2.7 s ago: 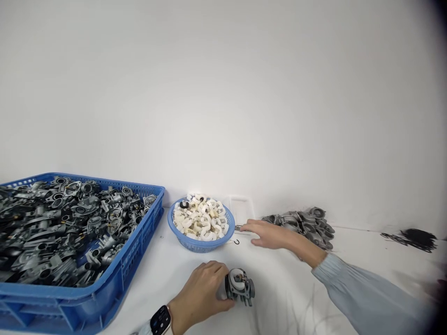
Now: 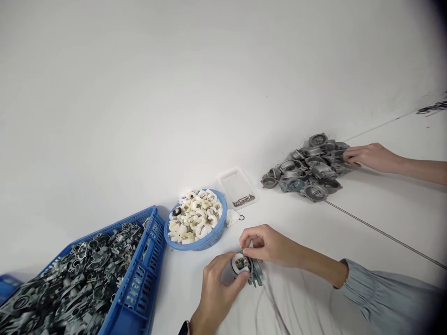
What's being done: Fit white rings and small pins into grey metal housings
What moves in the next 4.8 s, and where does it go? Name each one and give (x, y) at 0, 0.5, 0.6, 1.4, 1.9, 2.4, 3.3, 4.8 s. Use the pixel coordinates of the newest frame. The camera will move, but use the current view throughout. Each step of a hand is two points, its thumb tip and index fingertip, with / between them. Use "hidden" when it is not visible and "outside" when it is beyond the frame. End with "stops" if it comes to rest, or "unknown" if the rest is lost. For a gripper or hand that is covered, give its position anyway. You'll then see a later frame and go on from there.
right hand: (243, 253)/(244, 252) (242, 253)/(242, 250) (242, 252)/(241, 250) (246, 269)/(241, 258) stops

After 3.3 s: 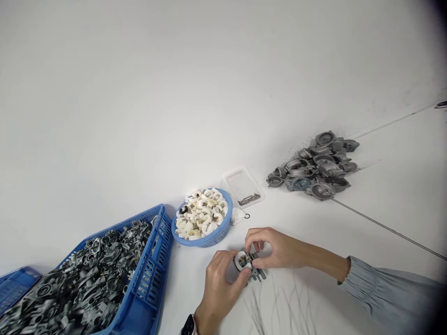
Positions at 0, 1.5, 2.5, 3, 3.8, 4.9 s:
grey metal housing: (246, 265) (246, 264) (246, 263) (246, 262) (246, 262) (255, 227)
white plastic ring: (242, 261) (242, 259) (242, 260) (243, 260) (244, 261) (251, 224)
left hand: (245, 265)/(242, 256) (244, 265)/(242, 255) (243, 268)/(238, 247) (232, 258)/(232, 244) (231, 258)/(234, 251) (231, 259)/(235, 257)
right hand: (256, 264)/(248, 257) (254, 264)/(246, 256) (251, 278)/(232, 235) (250, 281)/(228, 242) (255, 280)/(231, 251) (256, 236)/(245, 218)

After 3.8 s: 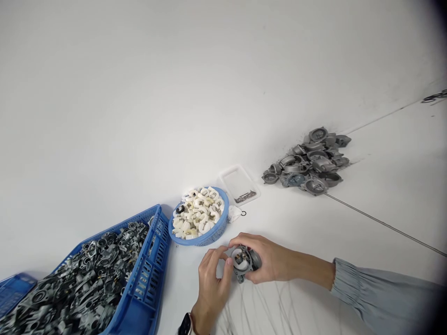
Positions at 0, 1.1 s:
grey metal housing: (243, 261) (251, 226)
white plastic ring: (240, 260) (247, 223)
right hand: (251, 277)/(228, 249) (252, 234)/(241, 217)

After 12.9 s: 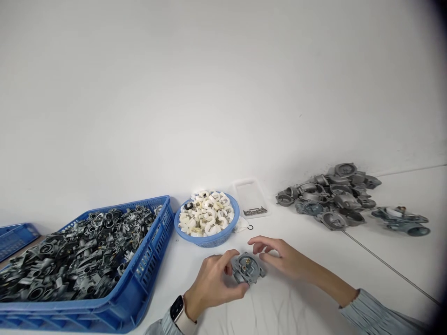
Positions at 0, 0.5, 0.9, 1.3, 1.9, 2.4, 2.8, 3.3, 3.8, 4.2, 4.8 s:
grey metal housing: (248, 268) (247, 267) (249, 268) (249, 268) (253, 267) (253, 267) (253, 267) (257, 262) (258, 261) (258, 268) (257, 267)
white plastic ring: hidden hidden hidden hidden hidden hidden hidden hidden (218, 220) (260, 235) (254, 256)
left hand: (243, 288)/(240, 257) (232, 279)/(235, 248) (233, 282)/(240, 252) (230, 277)/(237, 251) (231, 275)/(236, 253) (238, 277)/(238, 260) (242, 280)/(242, 265) (252, 284)/(242, 273) (254, 281)/(243, 273) (249, 284)/(242, 276) (254, 289)/(245, 283)
right hand: (261, 256)/(248, 247) (260, 282)/(241, 247) (250, 294)/(236, 250) (249, 292)/(234, 249) (271, 258)/(256, 241) (251, 251)/(246, 251) (253, 251)/(249, 250) (225, 219)/(222, 222) (220, 222)/(218, 222) (256, 245)/(261, 243) (244, 253)/(259, 255)

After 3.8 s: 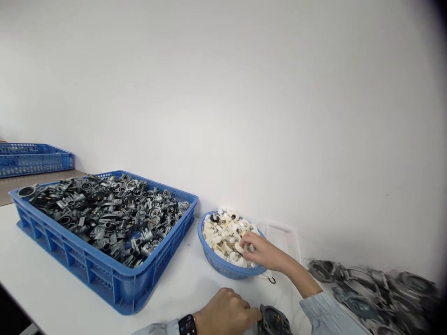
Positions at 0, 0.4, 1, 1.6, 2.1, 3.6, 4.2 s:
grey metal housing: (275, 322) (276, 332) (276, 330) (276, 328) (269, 327) (269, 329) (273, 328)
white plastic ring: (241, 248) (296, 296) (275, 315) (273, 317) (268, 320) (264, 318) (269, 318)
small metal pin: hidden hidden hidden hidden (277, 260) (280, 314) (279, 307)
left hand: outside/(250, 323) outside/(252, 327) outside outside/(263, 299) outside/(266, 303) (265, 323)/(262, 312) (277, 326)/(262, 312)
right hand: (246, 252)/(243, 251) (295, 308)/(300, 309) (269, 305)/(288, 320) (288, 275)/(306, 293) (286, 265)/(281, 263) (283, 313)/(279, 313) (280, 307)/(274, 303)

